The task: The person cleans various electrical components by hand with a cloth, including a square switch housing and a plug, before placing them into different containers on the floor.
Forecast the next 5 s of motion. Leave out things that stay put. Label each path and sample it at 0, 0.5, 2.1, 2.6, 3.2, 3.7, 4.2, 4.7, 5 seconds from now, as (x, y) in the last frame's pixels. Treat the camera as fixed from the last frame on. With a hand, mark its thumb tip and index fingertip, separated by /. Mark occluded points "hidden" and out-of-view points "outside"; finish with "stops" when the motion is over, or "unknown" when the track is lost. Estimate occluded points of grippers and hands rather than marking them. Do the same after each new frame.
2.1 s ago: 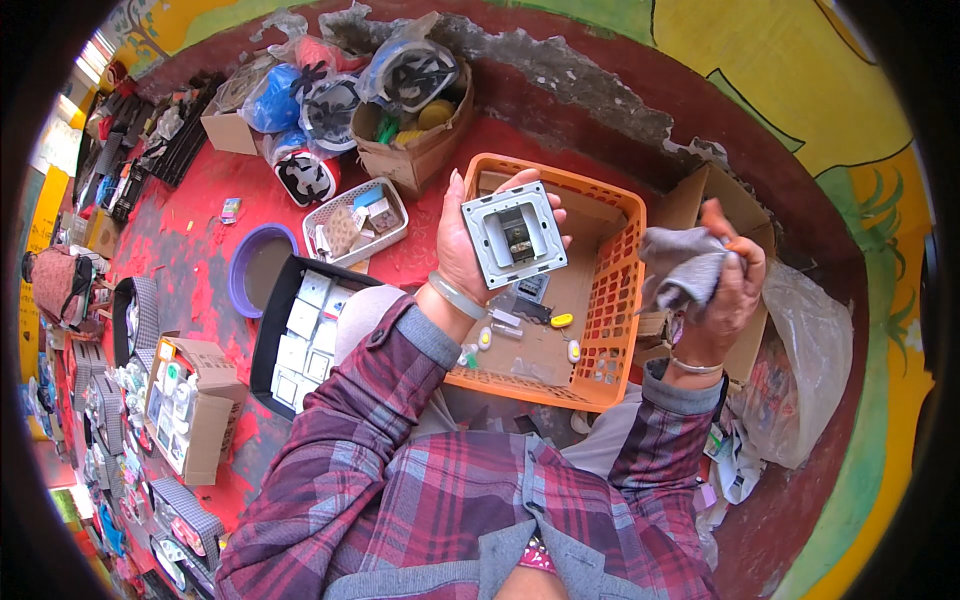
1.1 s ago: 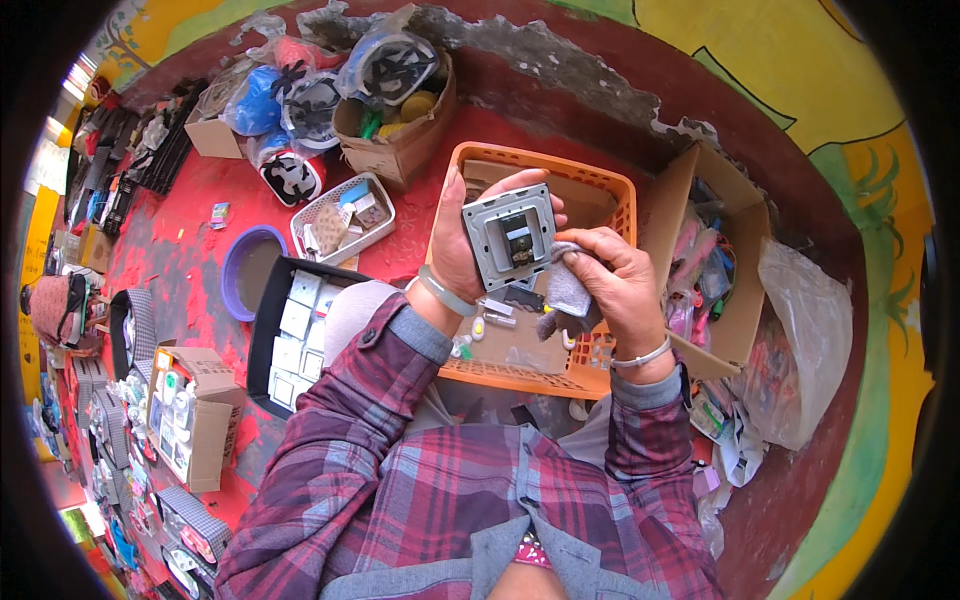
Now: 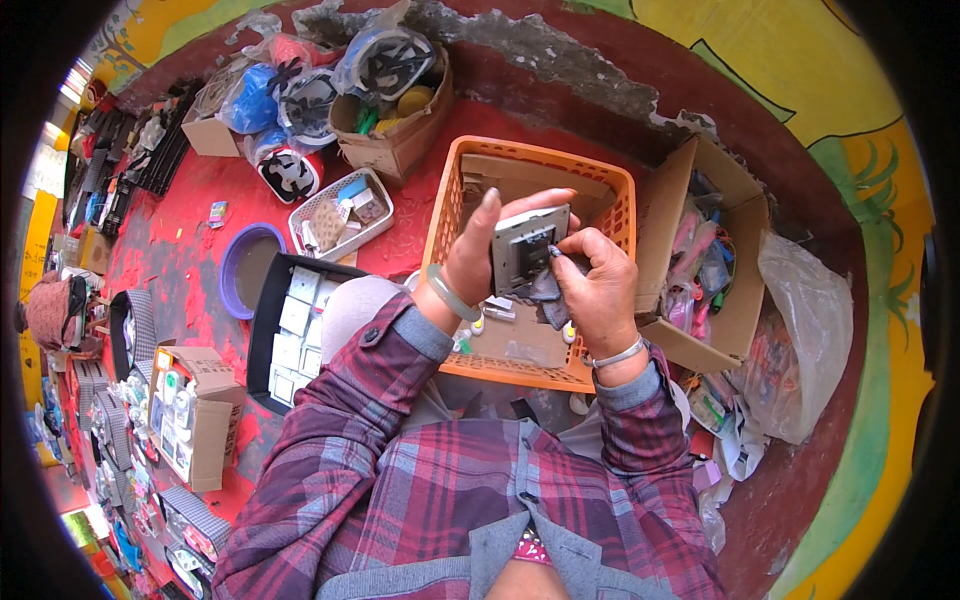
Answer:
white square switch plate: (528, 247) (535, 256) (506, 221) (536, 238) (513, 222) (534, 228) (519, 222) (505, 220) (504, 225)
grey cleaning cloth: (552, 295) (563, 292) (522, 291) (529, 294) (508, 285) (533, 284) (513, 281) (607, 284) (626, 270)
left hand: (484, 185)/(565, 195) (507, 199)/(571, 207) (444, 173)/(518, 164) (504, 202)/(558, 199) (465, 179)/(524, 176) (505, 197)/(551, 192) (482, 185)/(531, 180) (440, 164)/(519, 161) (443, 164)/(532, 164)
right hand: (560, 256)/(564, 249) (565, 254)/(568, 249) (529, 263)/(532, 252) (539, 257)/(545, 255) (514, 267)/(510, 243) (539, 257)/(543, 230) (526, 258)/(520, 242) (628, 256)/(629, 225) (655, 238)/(658, 217)

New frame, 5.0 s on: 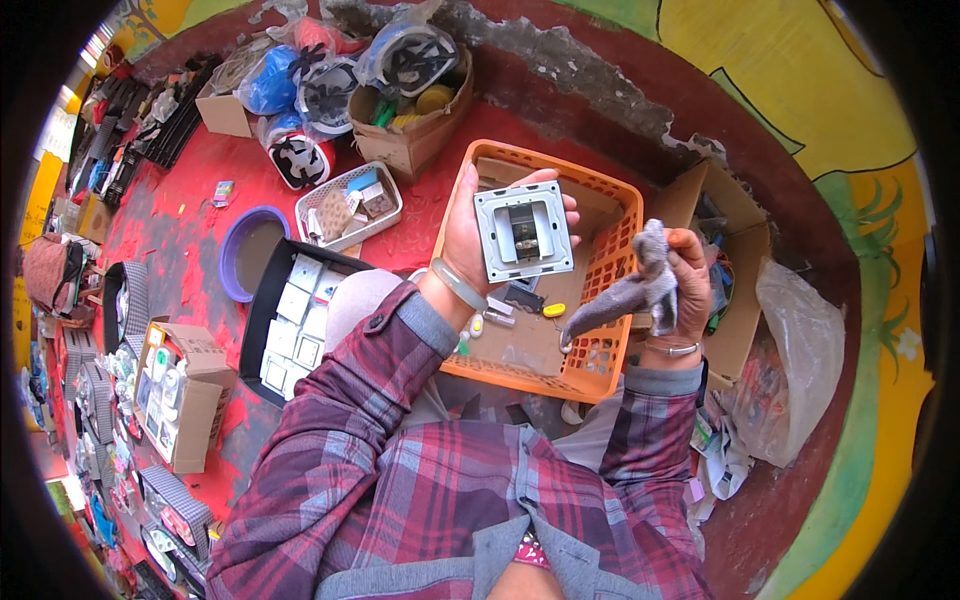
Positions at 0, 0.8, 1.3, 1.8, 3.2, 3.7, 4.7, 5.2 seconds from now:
white square switch plate: (523, 231) (550, 277) (546, 251) (538, 238) (495, 205) (510, 222) (547, 203) (536, 207)
grey cleaning cloth: (638, 285) (591, 284) (549, 289) (531, 301) (546, 295) (564, 315) (631, 285) (608, 282)
left hand: (469, 165)/(556, 174) (526, 196)/(592, 232) (512, 195)/(575, 212) (497, 197)/(554, 197) (426, 159)/(499, 150) (452, 159)/(537, 156) (514, 185)/(550, 179) (463, 168)/(540, 167)
right hand: (668, 257)/(672, 237) (590, 254)/(597, 231) (557, 262)/(566, 246) (541, 273)/(538, 253) (570, 267)/(564, 252) (573, 248)/(548, 258) (554, 265)/(562, 229) (673, 233)/(643, 225)

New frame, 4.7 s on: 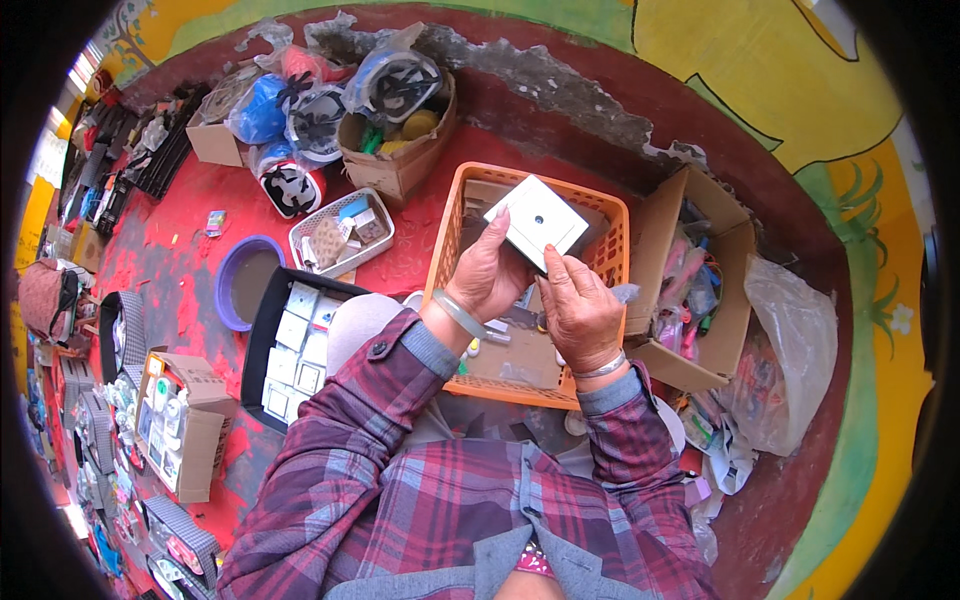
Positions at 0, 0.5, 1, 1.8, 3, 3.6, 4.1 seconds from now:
white square switch plate: (535, 222) (525, 226) (547, 262) (538, 237) (342, 241) (298, 410) (299, 413)
grey cleaning cloth: (619, 294) (598, 293) (530, 248) (590, 275) (614, 325) (611, 365) (604, 368)
left hand: (503, 207)/(537, 198) (454, 193)/(526, 188) (511, 233)/(561, 229) (484, 209)/(540, 204) (350, 240)/(358, 199) (279, 398)/(277, 390) (341, 355)/(340, 349)
right hand: (545, 280)/(551, 246) (657, 240)/(628, 236) (528, 269)/(540, 224) (627, 237)/(603, 234) (630, 307)/(624, 292) (634, 328)/(629, 322) (620, 335)/(613, 330)

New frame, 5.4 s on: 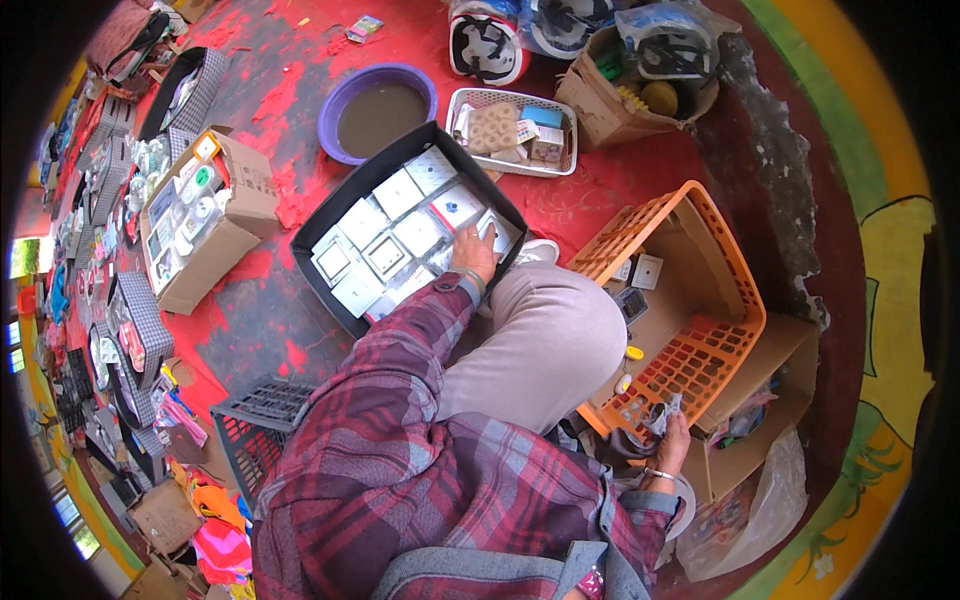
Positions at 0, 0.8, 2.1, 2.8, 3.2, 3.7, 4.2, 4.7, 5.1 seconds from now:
grey cleaning cloth: (648, 426) (659, 428) (730, 490) (728, 487) (746, 459) (661, 495) (632, 511) (637, 505) (648, 508)
white and yellow square plug: (618, 269) (618, 269) (618, 269) (614, 265) (745, 356) (669, 447) (636, 505) hidden hidden
left hand: (499, 256)/(491, 224) (486, 234)/(473, 204) (633, 271)/(627, 256) (610, 279)/(609, 255) (739, 326)/(747, 349) (657, 449)/(663, 444) (635, 497)/(633, 492) (634, 479)/(670, 453) (627, 484)/(660, 497)
right hand: (673, 412)/(669, 403) (683, 419)/(676, 409) (753, 489)/(754, 476) (748, 484)/(739, 475) (772, 458)/(772, 444) (649, 473)/(690, 444) (657, 480)/(671, 457) (675, 461)/(675, 437) (673, 462)/(666, 442)

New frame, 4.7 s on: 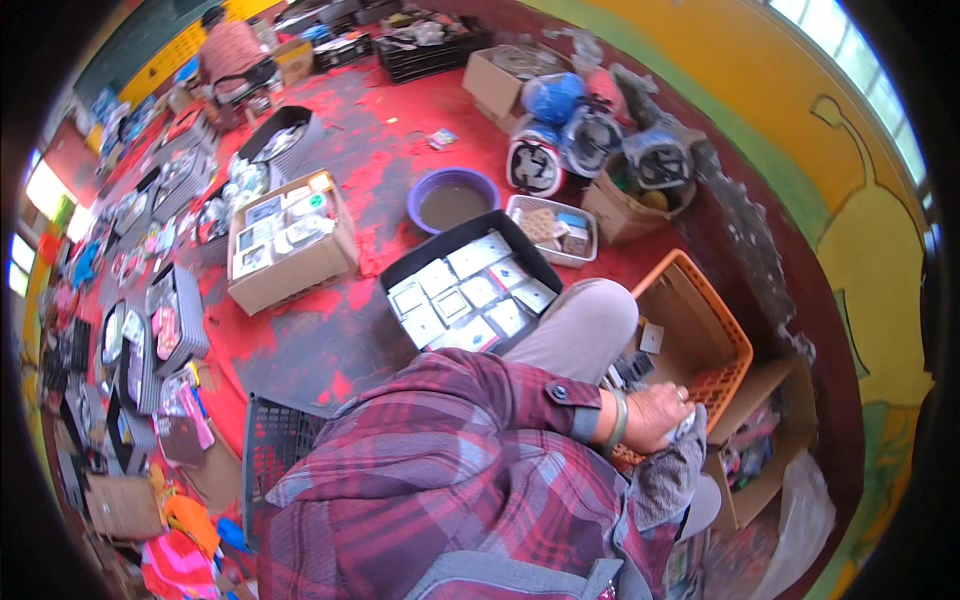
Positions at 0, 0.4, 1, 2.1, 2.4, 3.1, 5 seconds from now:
grey cleaning cloth: (670, 469) (681, 473) (671, 477) (693, 459) (665, 462) (658, 466) (679, 455)
white and yellow square plug: hidden hidden hidden (674, 394) (666, 404) (660, 421) (674, 413)
left hand: (662, 437)/(687, 405) (658, 435)/(688, 434) (668, 433)/(693, 430) (658, 417)/(690, 370) (653, 427)/(678, 387) (653, 436)/(673, 400) (671, 386)/(678, 419)
right hand: (692, 412)/(688, 401) (691, 417)/(682, 409) (699, 433)/(684, 428) (735, 437)/(713, 410) (660, 412)/(672, 393) (665, 418)/(668, 409) (683, 408)/(701, 385)

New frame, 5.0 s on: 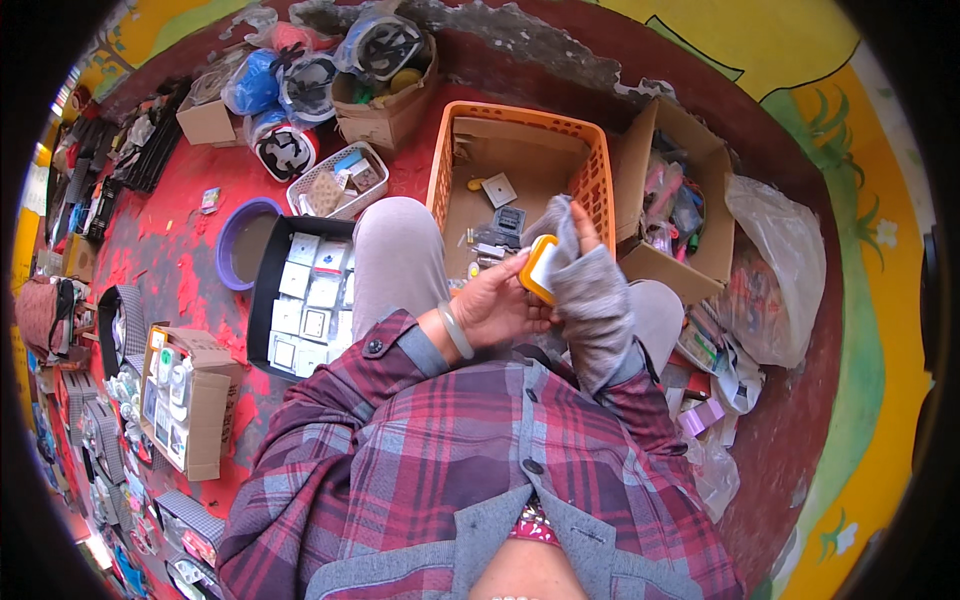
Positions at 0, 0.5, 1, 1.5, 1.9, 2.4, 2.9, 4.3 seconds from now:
grey cleaning cloth: (588, 300) (585, 294) (569, 302) (580, 305) (582, 320) (571, 303) (596, 285) (573, 293)
white and yellow square plug: (543, 270) (550, 266) (545, 278) (551, 279) (553, 307) (543, 274) (546, 268) (544, 283)
left hand: (517, 247)/(558, 267) (558, 289)/(551, 259) (548, 309)/(545, 255) (550, 311)/(549, 252) (547, 332)/(565, 274) (537, 302)/(541, 244) (542, 298)/(538, 241) (515, 292)/(548, 234)
right hand: (551, 255)/(555, 217) (550, 281)/(555, 240) (576, 258)/(557, 237) (585, 253)/(560, 233) (569, 265)/(552, 263) (573, 261)/(554, 235) (642, 245)/(618, 242) (575, 274)/(560, 256)

